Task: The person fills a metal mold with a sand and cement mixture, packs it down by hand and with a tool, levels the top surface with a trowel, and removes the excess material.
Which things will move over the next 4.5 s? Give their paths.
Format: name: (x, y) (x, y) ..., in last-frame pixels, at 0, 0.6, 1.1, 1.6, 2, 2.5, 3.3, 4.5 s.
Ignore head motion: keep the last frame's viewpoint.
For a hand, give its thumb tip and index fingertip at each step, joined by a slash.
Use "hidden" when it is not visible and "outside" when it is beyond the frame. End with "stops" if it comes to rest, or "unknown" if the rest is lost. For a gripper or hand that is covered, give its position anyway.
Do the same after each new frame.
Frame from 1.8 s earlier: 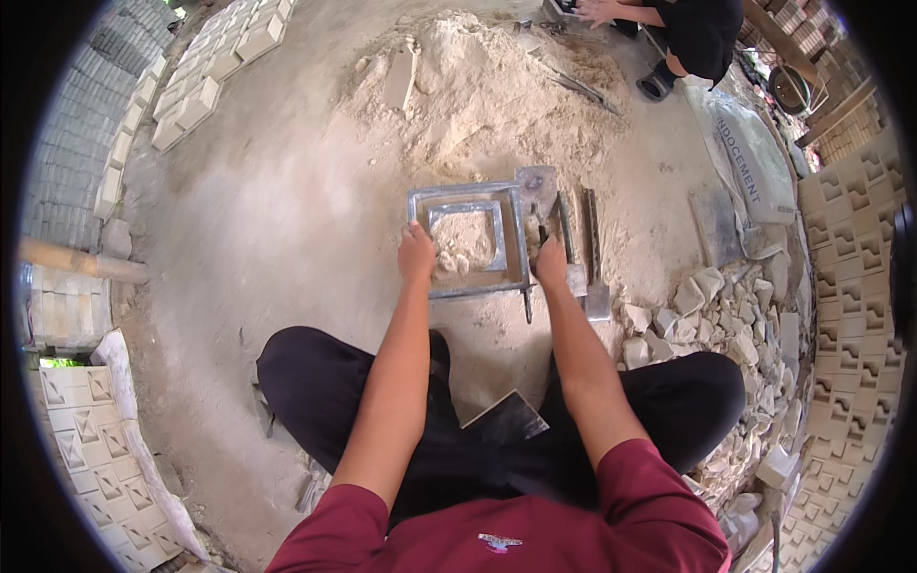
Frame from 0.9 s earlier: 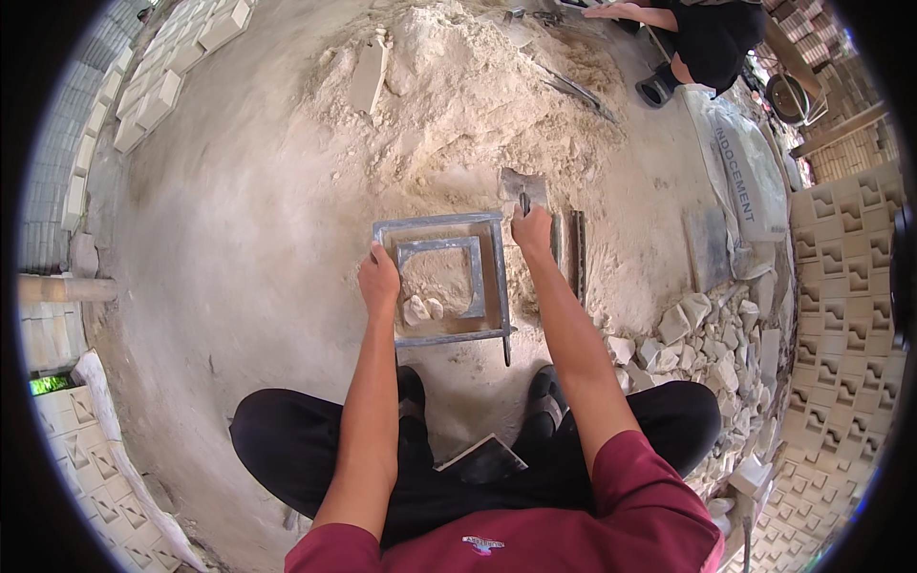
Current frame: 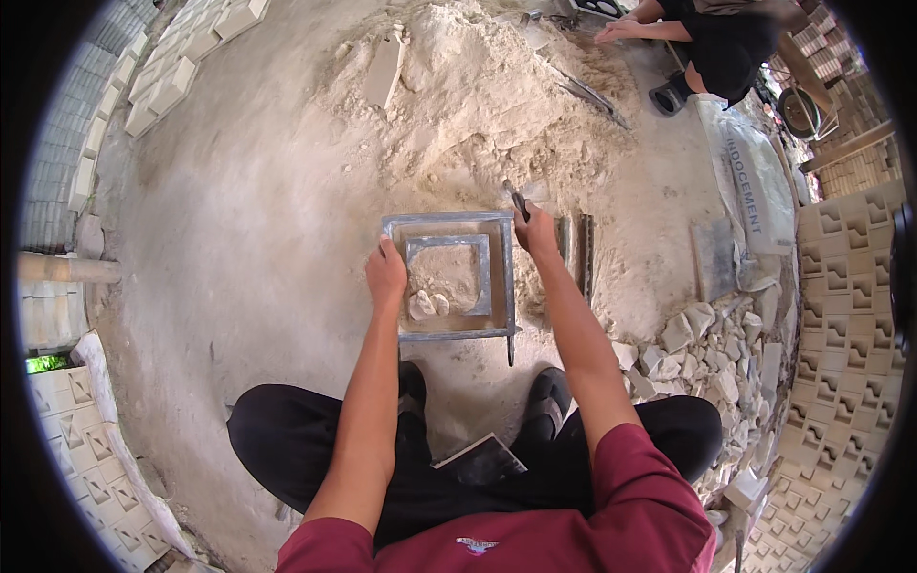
square-bladed metal trowel with black handle: (512, 192) (516, 187) (480, 270) (467, 277) (485, 244) (459, 266) (543, 237) (515, 189)
left hand: (389, 237)/(393, 255) (389, 234)/(395, 249) (392, 254)/(400, 261) (385, 264)/(395, 269) (387, 262)/(399, 268) (386, 260)/(397, 266) stops
right hand: (514, 209)/(524, 213) (541, 213)/(547, 212) (515, 305)/(524, 285) (508, 320)/(514, 309) (516, 304)/(526, 283) (497, 320)/(506, 295) (547, 258)/(556, 265) (544, 224)/(545, 222)

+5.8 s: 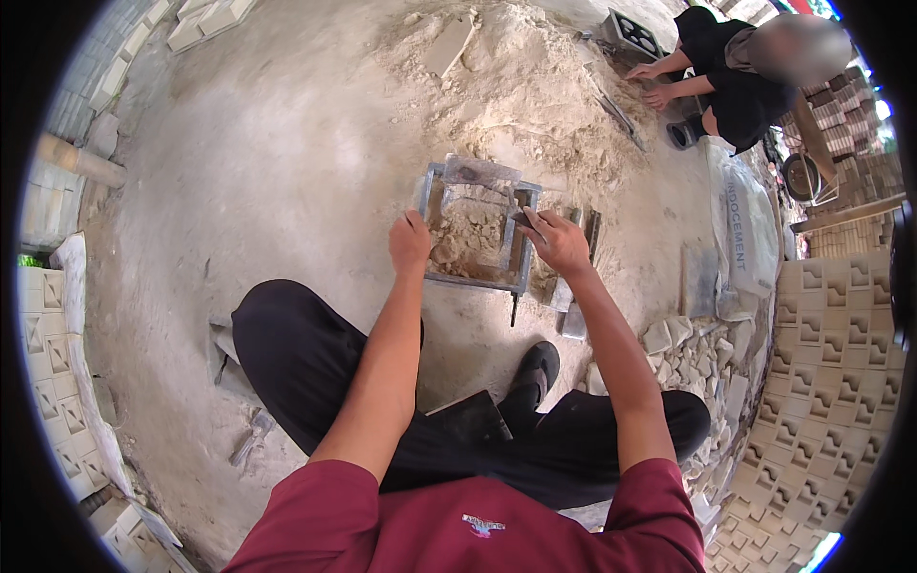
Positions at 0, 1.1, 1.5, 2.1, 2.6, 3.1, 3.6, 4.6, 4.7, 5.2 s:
square-bladed metal trowel with black handle: (487, 179) (526, 174) (508, 158) (541, 151) (569, 166) (557, 230) (549, 229) (531, 228) (531, 237) (537, 243)
right hand: (529, 230)/(531, 210) (556, 190)/(564, 203) (518, 172)/(524, 184) (547, 181)/(549, 194) (573, 204)/(568, 213) (541, 272)/(547, 274) (523, 277)/(537, 267) (490, 287)/(517, 263) (491, 295)/(519, 270) (493, 304)/(522, 278)

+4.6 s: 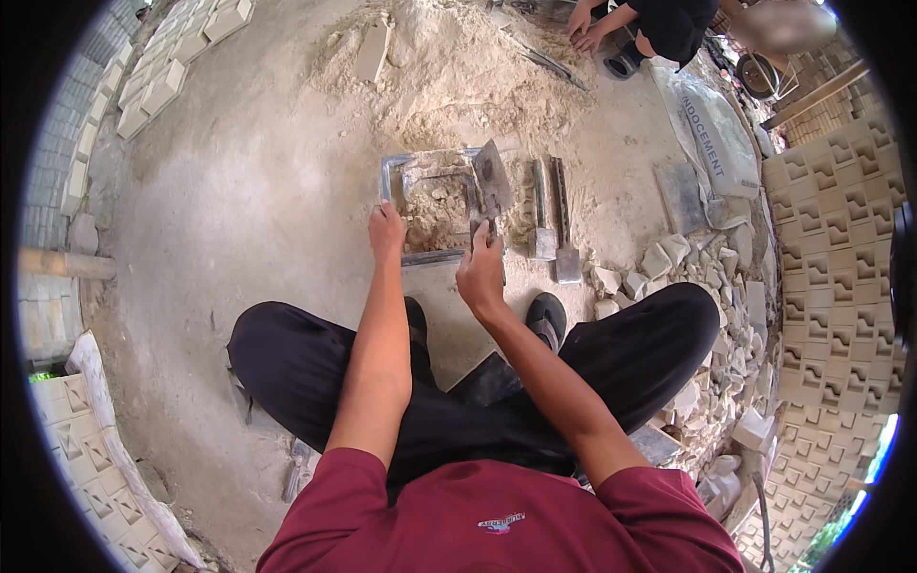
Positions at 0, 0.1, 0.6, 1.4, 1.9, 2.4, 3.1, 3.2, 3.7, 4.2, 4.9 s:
square-bladed metal trowel with black handle: (490, 186) (493, 194) (499, 198) (506, 146) (466, 136) (441, 133) (448, 143) (451, 168) (451, 196) (449, 214) (442, 235)
left hand: (385, 199)/(390, 211) (385, 199)/(389, 211) (385, 199)/(390, 210) (378, 192)/(384, 204) (383, 191)/(387, 204) (380, 193)/(384, 206) (367, 199)/(384, 202) (367, 202)/(389, 205) (367, 215)/(394, 220) (373, 209)/(397, 215) (355, 220)/(387, 210)
right hand: (469, 252)/(488, 223) (471, 259)/(491, 228) (476, 267)/(496, 235) (497, 199)/(510, 188) (496, 142)/(503, 144) (465, 142)/(473, 145) (465, 172)/(470, 182) (452, 198)/(460, 206) (439, 237)/(456, 227) (451, 266)/(467, 252) (500, 263)/(501, 245)

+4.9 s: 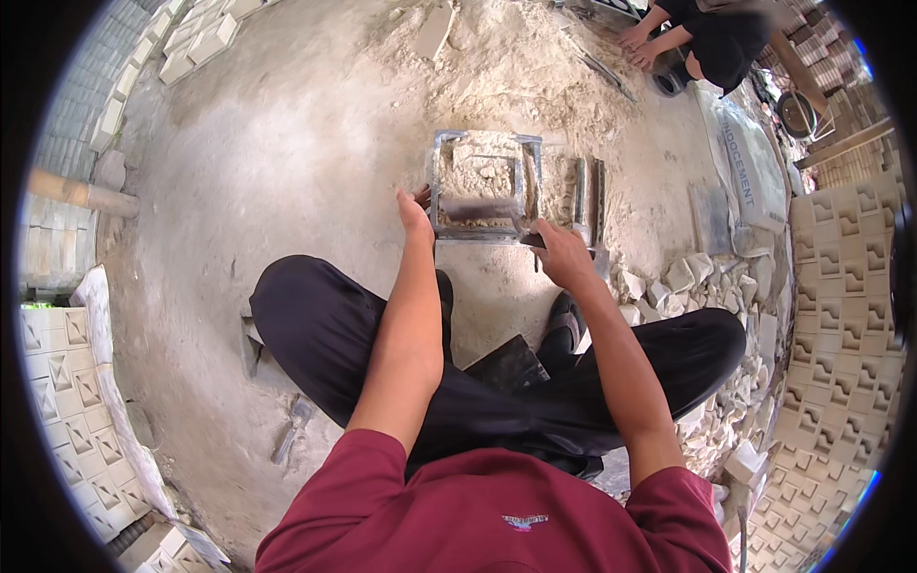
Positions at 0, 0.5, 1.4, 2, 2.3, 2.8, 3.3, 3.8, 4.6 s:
square-bladed metal trowel with black handle: (484, 212) (491, 203) (496, 149) (505, 141) (519, 131) (487, 150) (494, 148) (484, 151) (497, 141)
left hand: (397, 189)/(429, 184) (401, 190)/(430, 185) (416, 173)/(428, 187) (417, 171)/(429, 187) (418, 171)/(430, 186) (417, 172)/(428, 187) (419, 171)/(430, 188) stops
right hand: (537, 248)/(539, 231) (532, 248)/(539, 234) (537, 191)/(543, 180) (536, 188)/(544, 177) (539, 183)/(548, 173) (526, 184)/(533, 172) (535, 184)/(538, 172) (522, 179)/(527, 169) (537, 178)/(543, 166)

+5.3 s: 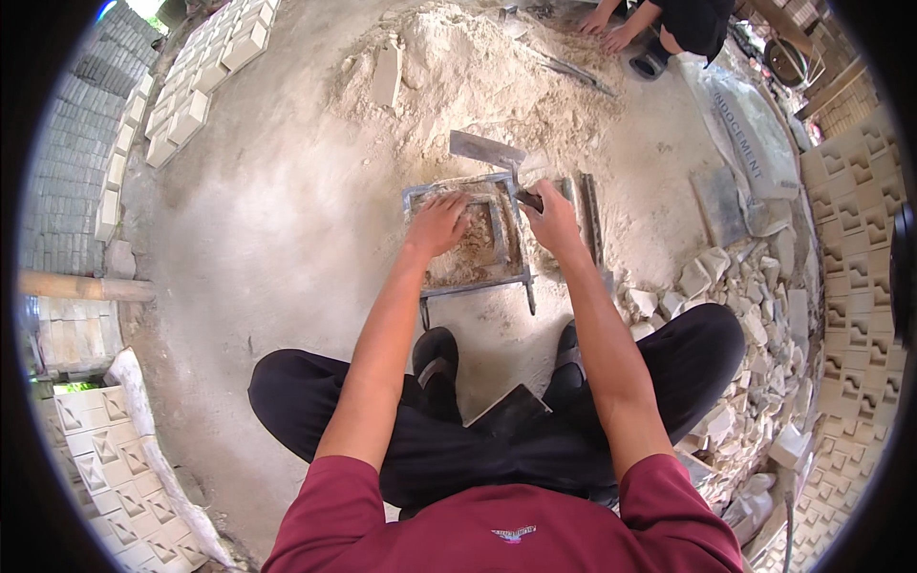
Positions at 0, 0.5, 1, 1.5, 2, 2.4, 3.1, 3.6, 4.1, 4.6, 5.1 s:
square-bladed metal trowel with black handle: (491, 155) (480, 150) (508, 150) (514, 149) (532, 161) (538, 161) (513, 161) (481, 161) (481, 158) (493, 163) (516, 170)
left hand: (465, 215)/(463, 195) (436, 217)/(434, 197) (500, 209)/(489, 192) (502, 214)/(495, 189) (522, 241)/(504, 207) (521, 261)/(506, 236) (450, 250)/(425, 228) (441, 233)/(415, 209) (481, 292)/(445, 273) (470, 284)/(438, 272) (493, 265)/(471, 237)
right hand: (525, 206)/(533, 195) (509, 204)/(517, 192) (533, 206)/(543, 196) (535, 202)/(546, 194) (545, 201)/(557, 197) (545, 201)/(557, 197) (526, 202)/(539, 198) (509, 200)/(521, 196) (502, 196)/(516, 192) (516, 204)/(528, 200) (534, 210)/(546, 207)

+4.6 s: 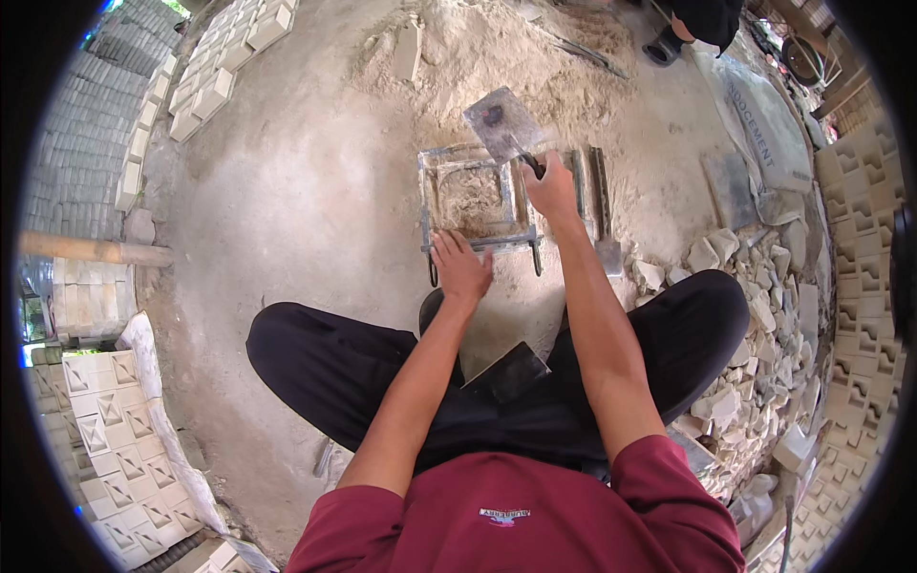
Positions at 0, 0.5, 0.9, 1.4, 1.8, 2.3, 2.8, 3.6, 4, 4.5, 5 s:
square-bladed metal trowel with black handle: (506, 127) (528, 136) (525, 135) (517, 134) (516, 137) (517, 140) (518, 142) (505, 134) (499, 130) (503, 131) (518, 130)
left hand: (480, 244)/(450, 231) (503, 227)/(483, 199) (477, 221)/(479, 211) (476, 226)/(481, 216) (499, 226)/(492, 198) (491, 216)/(479, 187) (498, 204)/(487, 176) (492, 242)/(479, 211) (506, 245)/(493, 227) (469, 240)/(461, 234) (482, 179)/(456, 157)
right hand: (526, 166)/(538, 164) (543, 174)/(555, 172) (542, 174)/(554, 172) (538, 172)/(549, 170) (535, 175)/(547, 172) (537, 178)/(549, 176) (537, 180)/(549, 179) (527, 170)/(539, 168) (520, 169)/(532, 164) (526, 168)/(539, 166) (540, 169)/(553, 167)

